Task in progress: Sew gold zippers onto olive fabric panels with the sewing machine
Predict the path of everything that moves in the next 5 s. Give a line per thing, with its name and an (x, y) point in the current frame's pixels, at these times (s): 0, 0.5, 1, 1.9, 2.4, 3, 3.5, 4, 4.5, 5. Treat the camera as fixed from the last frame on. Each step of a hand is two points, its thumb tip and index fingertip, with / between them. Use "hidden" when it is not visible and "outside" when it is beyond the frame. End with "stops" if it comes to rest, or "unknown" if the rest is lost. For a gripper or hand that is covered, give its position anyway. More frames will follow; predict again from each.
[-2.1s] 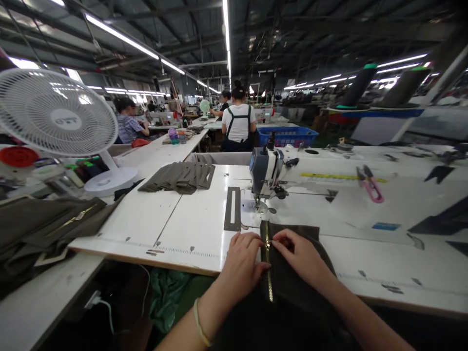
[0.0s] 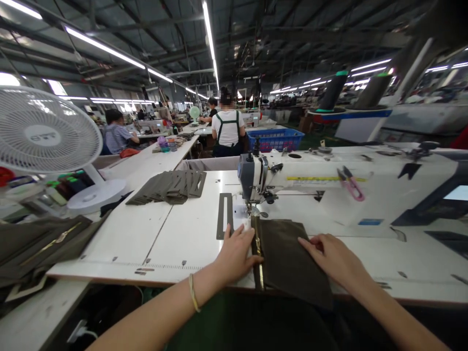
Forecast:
olive fabric panel with gold zipper: (289, 257) (290, 247) (291, 247) (287, 248) (285, 250) (290, 249) (288, 246) (288, 242) (288, 243) (287, 246)
olive slotted zipper frame piece: (225, 214) (225, 214) (225, 214) (230, 253) (234, 241) (261, 256) (254, 259) (245, 253) (245, 254) (255, 254)
left hand: (259, 259)/(260, 231) (276, 272)/(263, 223) (270, 268)/(261, 221) (226, 278)/(231, 247) (224, 227)/(233, 222) (252, 233)/(257, 228) (248, 233)/(256, 225) (247, 232)/(261, 219) (249, 232)/(261, 219) (247, 230)/(256, 226)
right hand: (301, 241)/(311, 247) (305, 226)/(310, 223) (269, 240)/(264, 223) (273, 235)/(266, 230) (265, 242)/(258, 223) (269, 240)/(257, 221) (260, 232)/(254, 215) (257, 231)/(253, 214) (259, 229)/(256, 213) (267, 237)/(255, 221)

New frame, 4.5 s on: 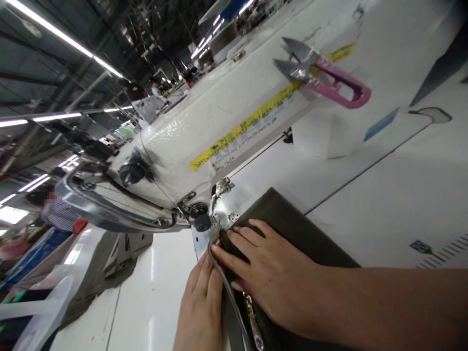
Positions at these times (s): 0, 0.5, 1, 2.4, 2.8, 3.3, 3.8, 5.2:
olive fabric panel with gold zipper: (285, 268) (286, 282) (278, 272) (262, 249) (265, 250) (266, 258) (256, 235) (245, 225)
olive slotted zipper frame piece: (243, 302) (249, 302) (249, 295) (240, 281) (240, 280) (239, 282) (233, 265) (231, 244)
left hand: (221, 287)/(224, 253) (215, 286)/(227, 263) (224, 270)/(228, 253) (220, 259)/(224, 243) (219, 256)/(226, 245) (222, 277)/(229, 266) (216, 263)/(224, 258) (218, 267)/(220, 255)
right hand: (228, 281)/(212, 248) (249, 278)/(220, 259) (248, 267)/(221, 252) (247, 259)/(210, 242) (243, 254)/(211, 242) (251, 277)/(214, 266) (245, 260)/(213, 250) (229, 221)/(232, 230)

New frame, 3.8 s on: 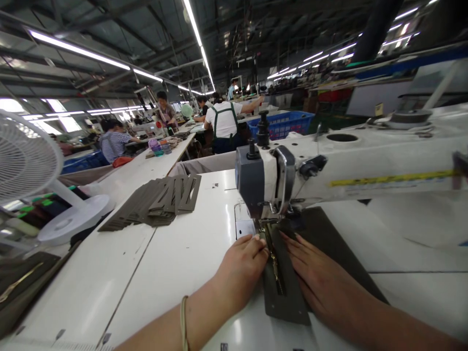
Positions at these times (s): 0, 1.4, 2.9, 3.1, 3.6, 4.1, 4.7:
olive fabric panel with gold zipper: (320, 255) (305, 242) (316, 248) (316, 242) (314, 233) (307, 231) (303, 222)
olive slotted zipper frame piece: (278, 266) (276, 249) (277, 245) (278, 244) (277, 239) (272, 233) (270, 228)
left hand: (269, 255)/(272, 256) (261, 260)/(266, 252) (261, 262)/(276, 260) (267, 267)/(277, 264) (269, 249)/(271, 248) (265, 252)/(268, 250) (259, 239)/(261, 239)
right hand: (292, 269)/(267, 244) (285, 231)/(280, 239) (296, 275)/(275, 265) (297, 273)/(274, 263) (293, 251)/(270, 244) (291, 245)/(274, 246) (285, 229)/(279, 237)

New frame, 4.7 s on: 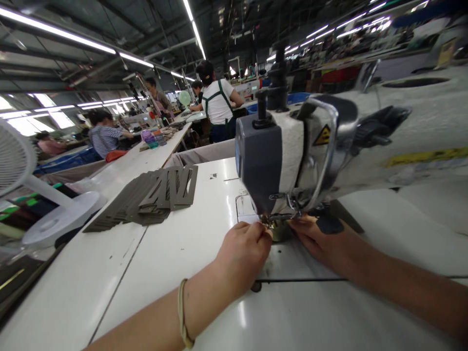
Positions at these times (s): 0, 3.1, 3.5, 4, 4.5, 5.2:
olive fabric panel with gold zipper: (322, 216) (363, 297) (351, 283) (357, 290) (364, 286) (349, 279)
olive slotted zipper frame piece: (278, 224) (343, 237) (346, 227) (347, 232) (348, 228) (342, 223)
left hand: (265, 238)/(267, 237) (270, 246)/(273, 240) (266, 234)/(267, 238) (271, 240)/(273, 241) (271, 244)/(275, 243) (270, 238)/(271, 242)
right hand: (298, 226)/(290, 234) (392, 183)/(383, 181) (286, 251)/(282, 239) (286, 255)/(280, 244) (290, 248)/(279, 231) (293, 239)/(277, 234)

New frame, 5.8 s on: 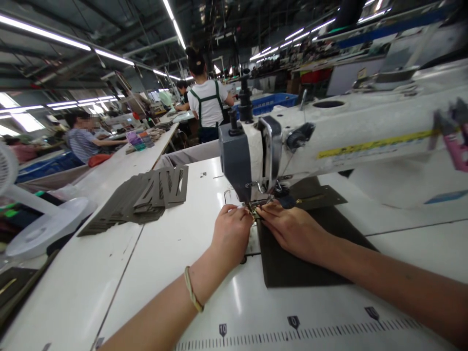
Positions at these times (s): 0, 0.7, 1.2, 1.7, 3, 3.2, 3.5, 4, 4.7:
olive fabric panel with gold zipper: (306, 237) (277, 278) (286, 278) (278, 288) (318, 227) (322, 268) (322, 266) (326, 267) (320, 262)
olive slotted zipper frame piece: (300, 202) (271, 257) (279, 278) (291, 266) (275, 274) (273, 275) (277, 273) (279, 277) (280, 276)
left hand: (250, 219)/(251, 223) (248, 234)/(245, 233) (253, 252)/(254, 253) (247, 262)/(261, 245) (252, 233)/(255, 235) (254, 257)/(258, 257) (253, 240)/(254, 242) (253, 238)/(254, 245) (261, 234)/(265, 231)
right hand: (266, 220)/(257, 219) (272, 272)/(272, 254) (305, 242)/(280, 243) (321, 284)/(302, 276) unknown

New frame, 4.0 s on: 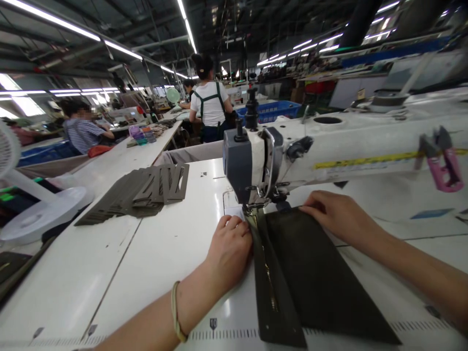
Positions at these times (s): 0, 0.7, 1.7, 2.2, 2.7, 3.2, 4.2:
olive fabric panel with gold zipper: (314, 271) (310, 265) (304, 260) (306, 259) (296, 241) (291, 225) (288, 223)
olive slotted zipper frame piece: (271, 278) (271, 276) (271, 273) (272, 272) (268, 255) (263, 238) (259, 229)
left hand: (248, 240)/(249, 246) (257, 236)/(260, 234) (252, 251)/(258, 245) (253, 255)/(258, 251) (254, 241)/(256, 240) (250, 229)/(251, 229) (243, 231)/(248, 228)
right hand: (301, 207)/(308, 214) (267, 236)/(255, 224) (270, 253)/(263, 248) (267, 258)/(258, 233) (266, 238)/(256, 220) (259, 222)/(249, 218) (261, 205)/(258, 213)

